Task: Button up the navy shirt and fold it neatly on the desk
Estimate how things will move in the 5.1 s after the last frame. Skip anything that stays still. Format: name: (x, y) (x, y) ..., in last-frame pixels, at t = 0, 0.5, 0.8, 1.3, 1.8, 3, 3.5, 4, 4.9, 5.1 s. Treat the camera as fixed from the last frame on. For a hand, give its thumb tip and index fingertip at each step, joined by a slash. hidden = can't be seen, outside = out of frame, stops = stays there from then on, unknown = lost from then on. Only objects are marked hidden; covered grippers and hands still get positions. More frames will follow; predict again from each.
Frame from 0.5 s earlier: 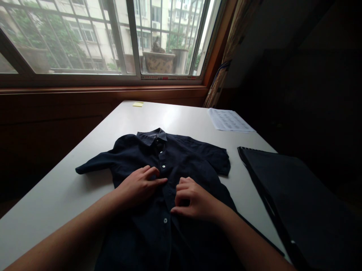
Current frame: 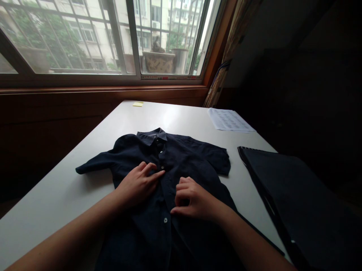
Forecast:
left hand: (155, 182)/(166, 172) (155, 180)/(165, 167) (155, 179)/(166, 164) (155, 180)/(164, 168) stops
right hand: (172, 215)/(180, 209) (171, 216)/(180, 209) (172, 216)/(180, 209) (171, 215)/(180, 209) (171, 214)/(180, 208) (176, 232)/(187, 225) (179, 214)/(183, 216) (178, 211)/(181, 213) (181, 217)/(183, 217) (184, 217)/(179, 209)

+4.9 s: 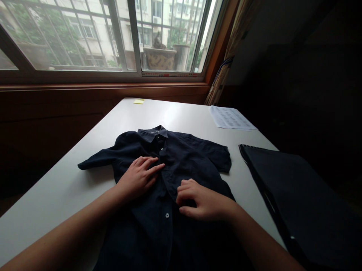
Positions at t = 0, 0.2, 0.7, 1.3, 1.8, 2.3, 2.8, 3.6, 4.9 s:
left hand: (155, 176)/(165, 165) (155, 176)/(165, 165) (156, 176)/(165, 165) (165, 216)/(169, 211) (168, 219)/(170, 219) (171, 220)/(169, 217) (171, 219)/(170, 216) (169, 216)/(168, 215) (169, 214)/(164, 214)
right hand: (182, 213)/(184, 212) (185, 212)/(180, 204) (182, 210)/(178, 213) (180, 210)/(179, 210) (180, 210)/(179, 210) (180, 209)/(178, 209) (181, 208)/(179, 209) (179, 209)/(178, 208) (178, 211)/(179, 201)

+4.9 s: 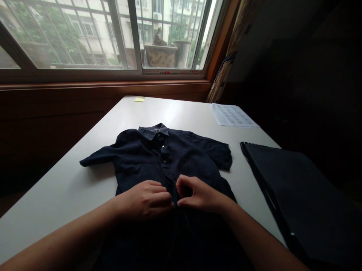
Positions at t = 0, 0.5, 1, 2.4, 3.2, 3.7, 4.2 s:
left hand: (169, 210)/(165, 210) (171, 209)/(163, 211) (170, 209)/(164, 208) (170, 209)/(166, 210) (169, 210)/(166, 212) (167, 214)/(161, 213) (166, 210)/(173, 209)
right hand: (178, 207)/(179, 197) (176, 207)/(175, 204) (177, 206)/(172, 203) (176, 209)/(173, 205) (177, 210)/(175, 207) (177, 204)/(175, 201) (177, 190)/(177, 188)

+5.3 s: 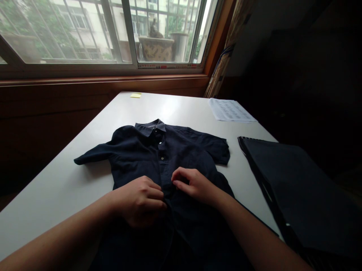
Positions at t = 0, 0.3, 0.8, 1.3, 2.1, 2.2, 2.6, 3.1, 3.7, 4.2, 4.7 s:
navy short-sleeved shirt: (167, 186) (168, 186) (168, 185) (168, 184) (168, 184) (168, 184) (168, 185) (168, 184) (169, 173) (169, 168) (169, 168)
left hand: (159, 212)/(164, 213) (160, 197)/(161, 199) (160, 196)/(169, 195) (166, 206)/(170, 203) (166, 208)/(169, 209) (167, 209)/(170, 209) (162, 180)/(167, 172) (143, 157)/(142, 147) (148, 142)/(147, 133) (150, 135)/(149, 128) (149, 135)/(148, 127)
right hand: (176, 184)/(173, 183) (175, 184)/(173, 183) (175, 185)/(173, 184) (176, 184)/(172, 184) (177, 179)/(174, 180) (178, 177)/(174, 176) (180, 170)/(176, 163) (180, 165)/(176, 156) (178, 150)/(176, 141) (178, 143)/(176, 137) (176, 173)/(179, 177)

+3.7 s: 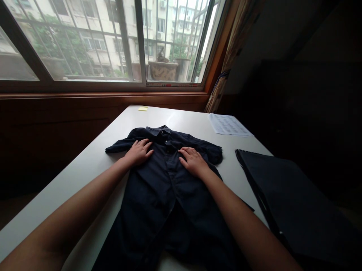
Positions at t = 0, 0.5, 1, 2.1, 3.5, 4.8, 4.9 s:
left hand: (154, 151)/(153, 143) (156, 145)/(155, 138) (155, 144)/(155, 138) (175, 200)/(174, 201) (178, 202)/(186, 194) (179, 199)/(180, 201) (179, 200)/(180, 201)
right hand: (181, 159)/(179, 151) (181, 153)/(179, 147) (179, 179)/(182, 183) (187, 201)/(187, 200) (190, 202)/(188, 206) stops

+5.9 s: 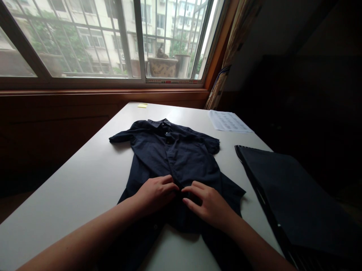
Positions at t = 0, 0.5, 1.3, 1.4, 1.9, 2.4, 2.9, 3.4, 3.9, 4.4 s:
left hand: (174, 195)/(179, 191) (169, 193)/(175, 191) (176, 192)/(176, 193) (177, 192)/(177, 193) (178, 194)/(177, 193) (178, 194)/(177, 194) (179, 192)/(174, 196) (179, 192)/(173, 197) (178, 195)/(177, 197) (177, 197)/(183, 193)
right hand: (185, 200)/(182, 193) (184, 195)/(177, 190) (185, 189)/(183, 191) (186, 188)/(183, 190) (184, 191)/(181, 193) (184, 191)/(181, 193) (186, 188)/(182, 194) (185, 192)/(180, 190) (182, 194)/(180, 192) (182, 194)/(180, 192)

